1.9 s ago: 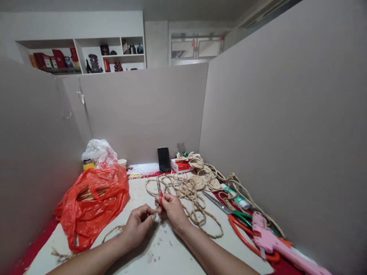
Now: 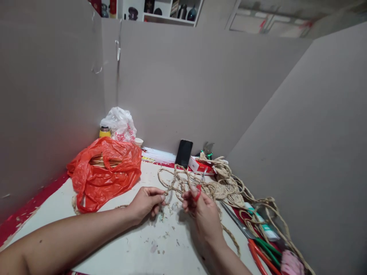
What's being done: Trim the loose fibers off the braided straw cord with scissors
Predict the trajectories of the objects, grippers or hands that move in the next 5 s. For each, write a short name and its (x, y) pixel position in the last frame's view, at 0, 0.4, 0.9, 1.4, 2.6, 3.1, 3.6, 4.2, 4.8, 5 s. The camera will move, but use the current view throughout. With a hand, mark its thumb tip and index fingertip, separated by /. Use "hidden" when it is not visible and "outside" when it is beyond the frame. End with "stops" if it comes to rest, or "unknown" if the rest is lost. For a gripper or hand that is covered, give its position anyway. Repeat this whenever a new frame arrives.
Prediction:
small red-handled scissors: (198, 191) (176, 206) (171, 206) (172, 209) (173, 208) (188, 199) (187, 196) (190, 198) (181, 209) (174, 211)
left hand: (169, 196)/(167, 195) (166, 192)/(164, 190) (166, 194)/(164, 193) (166, 195)/(164, 193) (168, 194)/(163, 193) (170, 197)/(167, 195) (176, 211)/(175, 210) (171, 195)/(169, 206) (159, 190)/(166, 188) (159, 190)/(166, 187)
right hand: (189, 186)/(183, 196) (179, 213)/(187, 220) (174, 211)/(181, 216) (174, 215)/(181, 223) (176, 213)/(183, 226) (180, 198)/(186, 215) (178, 200)/(180, 207) (180, 203)/(184, 210) (182, 211)/(179, 235) (175, 213)/(175, 244)

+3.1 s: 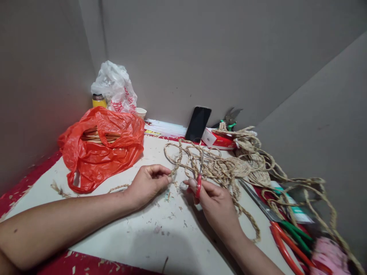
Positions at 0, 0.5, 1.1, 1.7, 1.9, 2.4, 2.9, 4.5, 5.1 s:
small red-handled scissors: (200, 180) (199, 177) (203, 179) (191, 196) (181, 198) (182, 194) (183, 194) (233, 169) hidden
braided straw cord: (194, 163) (198, 168) (199, 168) (201, 168) (202, 167) (201, 167) (201, 168) (198, 162) (194, 164)
left hand: (177, 179)/(173, 176) (183, 196)/(181, 194) (178, 177)/(175, 189) (162, 170)/(172, 167) (162, 169)/(171, 166) (163, 172)/(172, 167) (163, 172)/(173, 167) (177, 179)/(179, 177) (172, 173)/(174, 168)
right hand: (190, 180)/(195, 198) (186, 183)/(188, 190) (189, 186)/(194, 193) (193, 200)/(188, 228) (183, 201)/(181, 236) (184, 194)/(183, 227) (186, 195)/(191, 227) (227, 165)/(210, 167) unknown

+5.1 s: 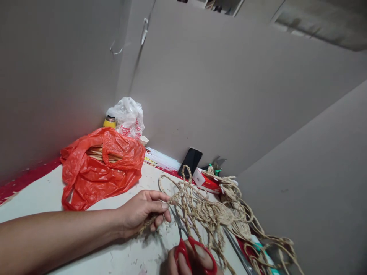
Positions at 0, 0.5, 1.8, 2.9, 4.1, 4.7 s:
small red-handled scissors: hidden hidden (187, 232) (192, 222) (248, 220) (244, 217)
braided straw cord: (190, 202) (193, 203) (192, 203) (197, 204) (197, 206) (194, 207)
left hand: (171, 206)/(172, 202) (172, 210)/(173, 205) (172, 209)/(170, 204) (164, 214)/(175, 209) (184, 228)/(184, 239) (179, 215)/(173, 233)

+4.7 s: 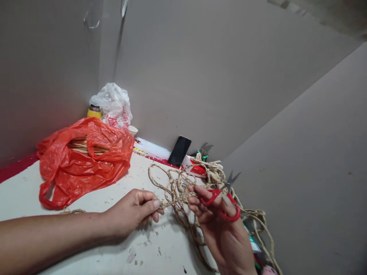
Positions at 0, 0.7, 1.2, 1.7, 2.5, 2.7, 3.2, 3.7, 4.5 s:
small red-handled scissors: (224, 197) (218, 197) (178, 227) (177, 223) (177, 222) (178, 220) (185, 217) (179, 216) (166, 213)
left hand: (164, 202)/(159, 219) (163, 207)/(162, 207) (157, 192)/(158, 190) (160, 196)/(161, 195) (162, 200)/(160, 198) (162, 201)/(160, 198) (161, 196)/(160, 195) (161, 198)/(160, 188) (160, 199)/(156, 194)
right hand: (219, 196)/(200, 188) (211, 198)/(192, 193) (188, 238)/(181, 266) (183, 223)/(182, 258) (181, 219)/(185, 259) (184, 217)/(189, 253) (190, 224)/(187, 252) (175, 224)/(174, 243) (167, 221)/(174, 228)

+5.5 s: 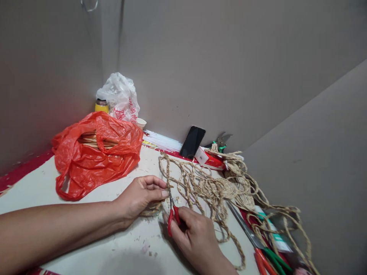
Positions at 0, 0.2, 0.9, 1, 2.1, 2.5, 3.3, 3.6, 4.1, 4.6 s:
small red-handled scissors: (173, 209) (173, 210) (175, 210) (174, 209) (177, 209) (196, 196) (203, 199) (195, 196) (176, 203) (175, 206)
braided straw cord: (195, 187) (194, 187) (195, 187) (196, 186) (194, 186) (187, 182) (194, 184) (188, 179) (194, 182) (191, 183)
left hand: (173, 195)/(165, 189) (174, 196)/(166, 190) (175, 200)/(167, 193) (175, 199)/(167, 193) (171, 197)/(166, 191) (178, 207)/(175, 204) (183, 216)/(183, 221) (172, 190)/(173, 193) (168, 185)/(169, 187) (167, 188)/(168, 187)
right hand: (172, 216)/(179, 230) (172, 217)/(178, 232) (175, 217)/(183, 231) (175, 216)/(184, 232) (178, 215)/(190, 234) (187, 200)/(181, 201) (188, 200)/(195, 212) (185, 200)/(192, 212) (177, 211)/(186, 218) (175, 213)/(186, 226)

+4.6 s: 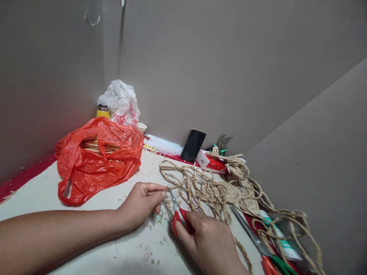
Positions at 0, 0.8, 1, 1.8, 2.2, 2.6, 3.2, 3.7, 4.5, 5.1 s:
small red-handled scissors: (177, 212) (194, 202) (201, 201) (213, 201) (205, 199) (188, 212) (182, 212) (180, 214) (186, 207) (185, 211)
left hand: (168, 192)/(170, 192) (177, 205)/(183, 214) (176, 201)/(181, 210) (181, 220)/(178, 220) (184, 222)/(176, 220) (172, 193)/(170, 193) (174, 197)/(171, 201) (171, 195)/(168, 201) (168, 193)/(164, 191) (169, 190)/(165, 192)
right hand: (178, 219)/(189, 232) (184, 203)/(182, 213) (191, 203)/(191, 213) (198, 202)/(202, 213) (196, 200)/(197, 210) (188, 220)/(196, 224) (184, 220)/(191, 224) (182, 222)/(193, 232) (186, 213)/(194, 226) (187, 217)/(195, 224)

